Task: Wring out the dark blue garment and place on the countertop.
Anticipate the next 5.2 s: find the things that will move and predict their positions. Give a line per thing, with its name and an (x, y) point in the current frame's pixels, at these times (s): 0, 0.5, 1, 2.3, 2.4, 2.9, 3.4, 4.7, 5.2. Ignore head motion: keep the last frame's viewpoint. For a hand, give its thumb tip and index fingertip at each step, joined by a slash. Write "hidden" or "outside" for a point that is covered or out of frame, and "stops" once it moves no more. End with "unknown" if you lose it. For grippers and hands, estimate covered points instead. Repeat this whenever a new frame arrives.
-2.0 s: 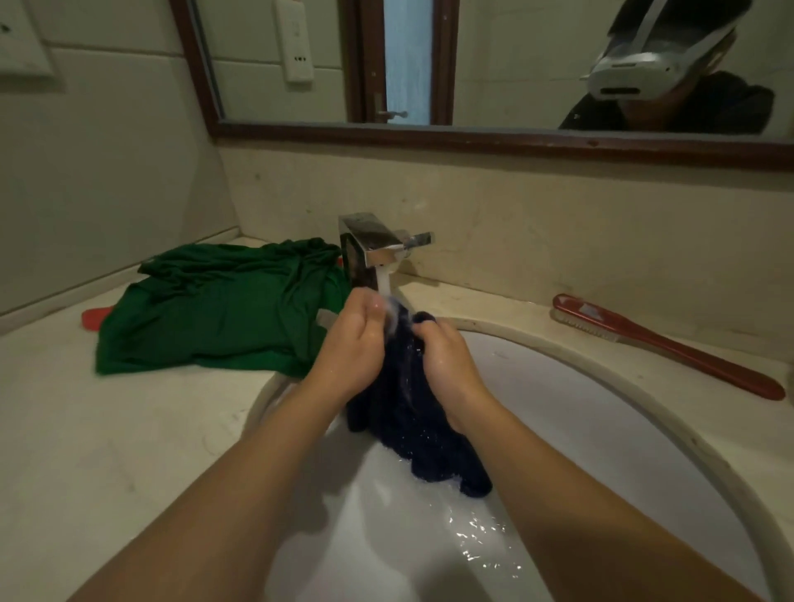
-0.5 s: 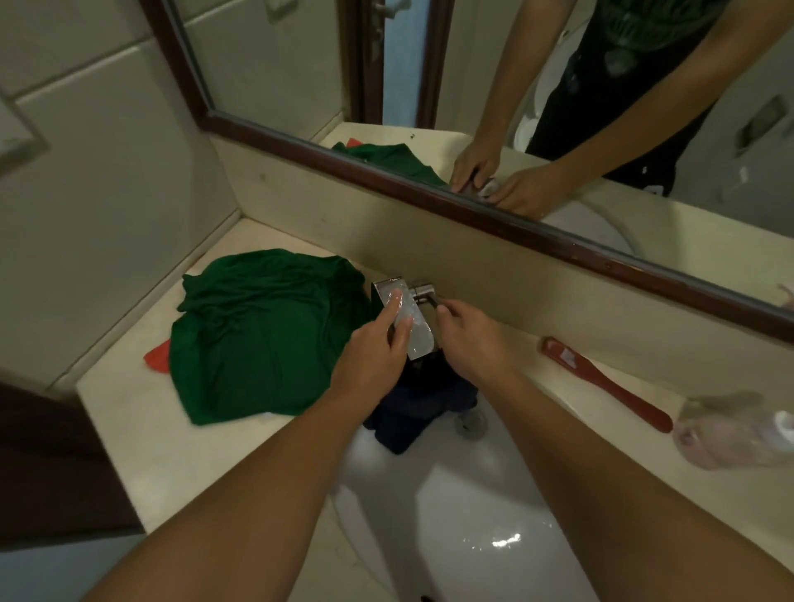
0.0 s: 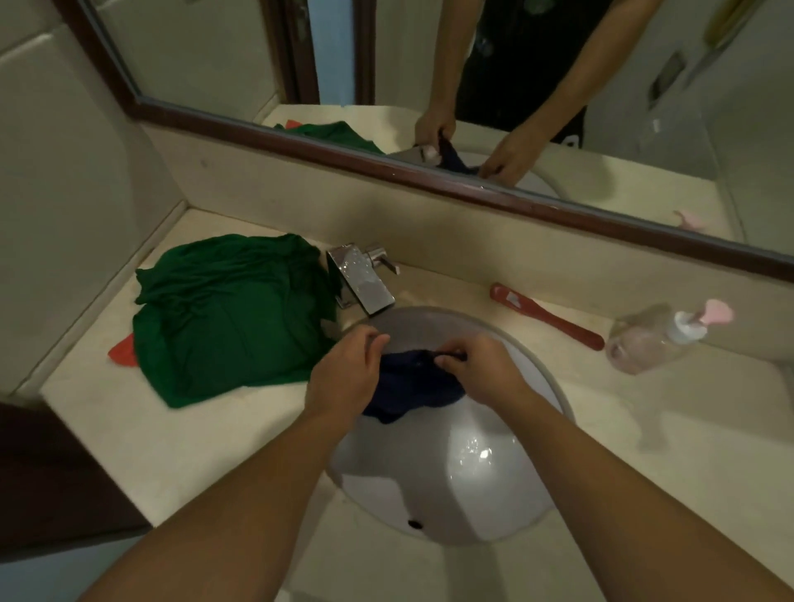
dark blue garment: (409, 382) (469, 407) (527, 368) (510, 374) (496, 384) (492, 368) (521, 358) (522, 336) (494, 317)
left hand: (381, 334)/(375, 345) (449, 349)/(421, 369) (489, 244)/(462, 304) (551, 256)/(531, 292) (563, 248)/(529, 286) (542, 212)/(500, 260) (531, 242)/(533, 246) (574, 223)/(572, 244) (481, 218)/(480, 240)
right hand: (440, 358)/(437, 358) (515, 371)/(510, 382) (586, 286)/(586, 296) (556, 279)/(544, 295) (547, 280)/(531, 284) (531, 255)/(519, 266) (568, 234)/(551, 252) (540, 311)/(561, 297) (559, 305)/(558, 315)

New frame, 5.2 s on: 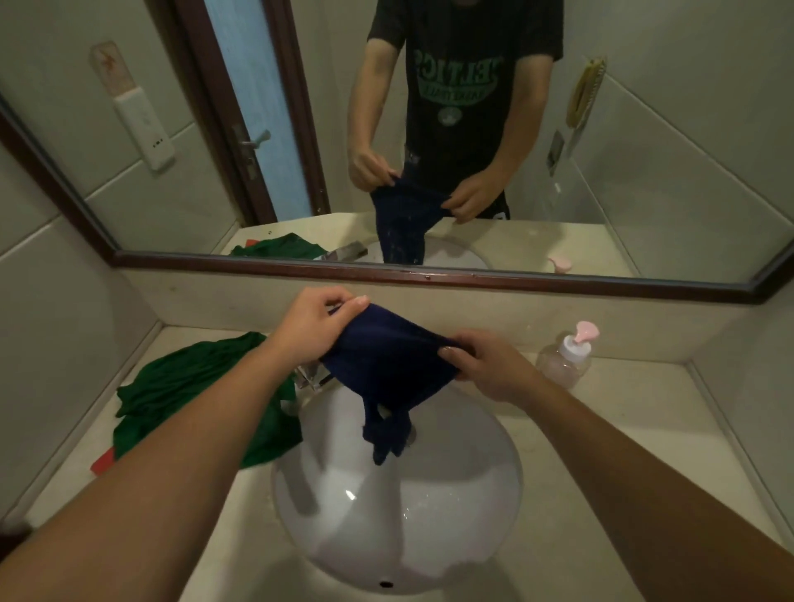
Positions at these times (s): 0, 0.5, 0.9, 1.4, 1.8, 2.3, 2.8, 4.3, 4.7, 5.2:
dark blue garment: (387, 366) (438, 390) (439, 379) (403, 384) (401, 371) (409, 377) (397, 331) (420, 364) (423, 373) (410, 376)
left hand: (363, 296)/(367, 312) (420, 341)/(408, 345) (417, 351)/(404, 370) (413, 266)/(417, 276) (366, 285)/(355, 313) (395, 254)/(406, 261) (368, 193)/(382, 219) (417, 314)/(429, 334) (424, 291)/(432, 306) (405, 279)/(387, 309)
right hand: (442, 348)/(439, 356) (444, 297)/(435, 317) (479, 311)/(476, 328) (407, 365)/(415, 359) (425, 275)/(416, 298) (418, 293)/(416, 278) (450, 290)/(436, 294) (408, 248)/(407, 257) (431, 306)/(417, 319) (419, 298)/(410, 311)

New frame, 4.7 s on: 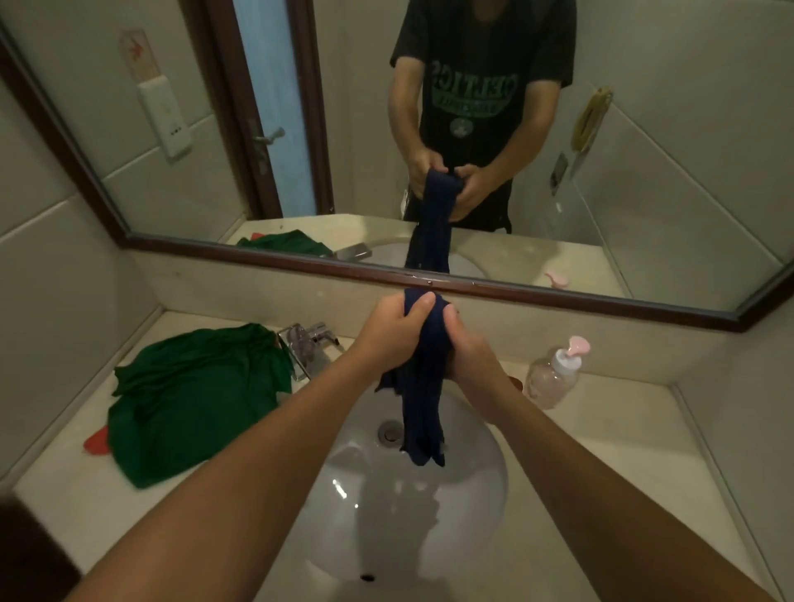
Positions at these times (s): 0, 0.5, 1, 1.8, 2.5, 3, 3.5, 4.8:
dark blue garment: (422, 372) (410, 373) (423, 381) (423, 336) (377, 376) (402, 362) (437, 389) (421, 415)
left hand: (428, 294)/(435, 309) (413, 281)/(393, 308) (444, 281)/(434, 296) (413, 286)/(407, 305) (321, 344)/(327, 361) (417, 312)/(412, 300) (448, 331)/(436, 346) (427, 379)/(408, 373)
right hand: (434, 309)/(419, 321) (424, 301)/(414, 312) (449, 281)/(419, 295) (435, 330)/(398, 345) (409, 323)/(422, 318) (407, 294)/(384, 315) (415, 428)/(421, 369) (408, 439)/(414, 421)

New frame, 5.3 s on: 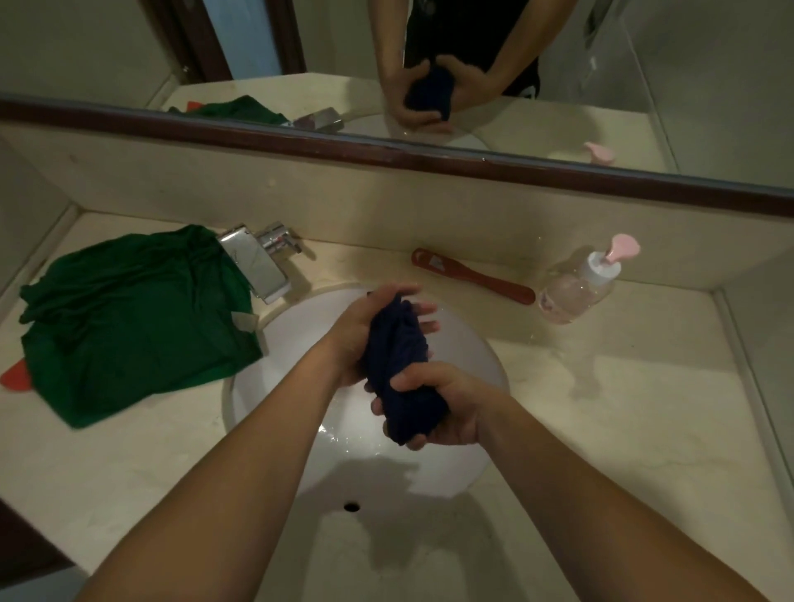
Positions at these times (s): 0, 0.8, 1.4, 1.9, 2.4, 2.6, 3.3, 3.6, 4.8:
dark blue garment: (402, 364) (390, 352) (408, 356) (408, 347) (397, 339) (394, 337) (399, 360) (399, 347) (436, 341)
left hand: (412, 281)/(423, 299) (407, 281)/(373, 297) (421, 308)/(416, 280) (420, 316)/(403, 316) (409, 288)/(390, 295) (392, 281)/(397, 306) (423, 316)/(419, 297) (415, 295)/(409, 288) (456, 275)/(435, 286)
right hand: (388, 393)/(370, 391) (381, 395)/(401, 310) (401, 350)/(370, 362) (400, 394)/(424, 324) (385, 380)/(414, 287) (372, 376)/(419, 283) (404, 337)/(369, 361) (411, 353)/(379, 349) (441, 367)/(463, 343)

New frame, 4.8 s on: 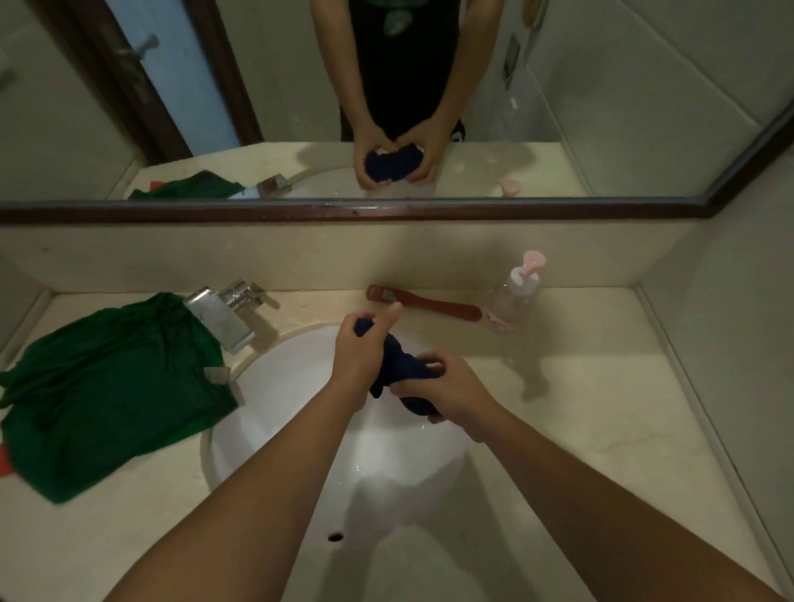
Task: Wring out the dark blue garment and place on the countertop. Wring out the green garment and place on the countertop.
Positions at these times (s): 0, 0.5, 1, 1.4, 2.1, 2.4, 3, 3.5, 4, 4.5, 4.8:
dark blue garment: (399, 366) (502, 361) (510, 372) (536, 366) stops
green garment: (112, 391) (112, 391) (112, 391) (112, 391) (112, 391) (42, 387) (45, 381) (53, 384) (55, 381) (38, 379) (60, 384)
left hand: (394, 304)/(381, 316) (507, 326)/(499, 328) (517, 338)/(494, 326) (429, 331)/(420, 320) (81, 409)/(82, 404) (77, 386)/(65, 371) (111, 389)/(108, 383) (108, 366)/(104, 348) (112, 396)/(102, 407) (118, 343)/(125, 342) (120, 346)/(109, 340)
right hand: (392, 386)/(412, 362) (551, 343)/(559, 349) (561, 341)/(574, 336) (448, 334)/(452, 329) (117, 399)/(137, 390) (122, 356)/(153, 334) (154, 342)/(164, 346) (173, 389)/(185, 391) (163, 342)/(177, 336) (134, 314)/(149, 319) (168, 365)/(192, 353)

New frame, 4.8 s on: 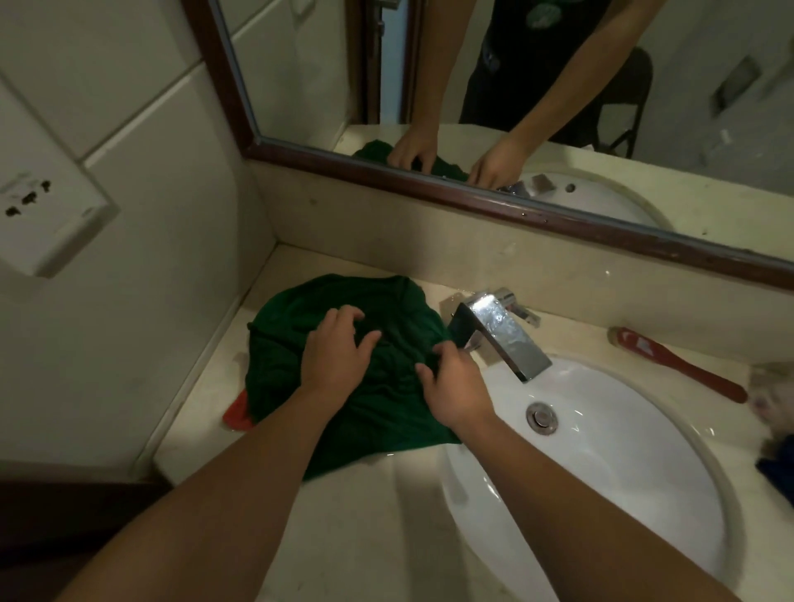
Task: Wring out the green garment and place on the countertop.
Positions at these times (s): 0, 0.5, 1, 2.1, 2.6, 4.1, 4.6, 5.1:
green garment: (354, 370) (346, 360) (346, 362) (351, 363) (354, 364) (366, 376) (464, 403) (766, 401)
left hand: (376, 330)/(360, 319) (402, 379)/(397, 373) (400, 380)/(392, 372) (410, 368)/(404, 365) (392, 349)/(389, 339) (514, 334)/(463, 290) (759, 277)/(767, 288) outside
right hand: (416, 364)/(431, 354) (430, 360)/(433, 365) (429, 356)/(434, 359) (433, 337)/(437, 346) (426, 295)/(432, 306) (545, 219)/(526, 243) outside outside

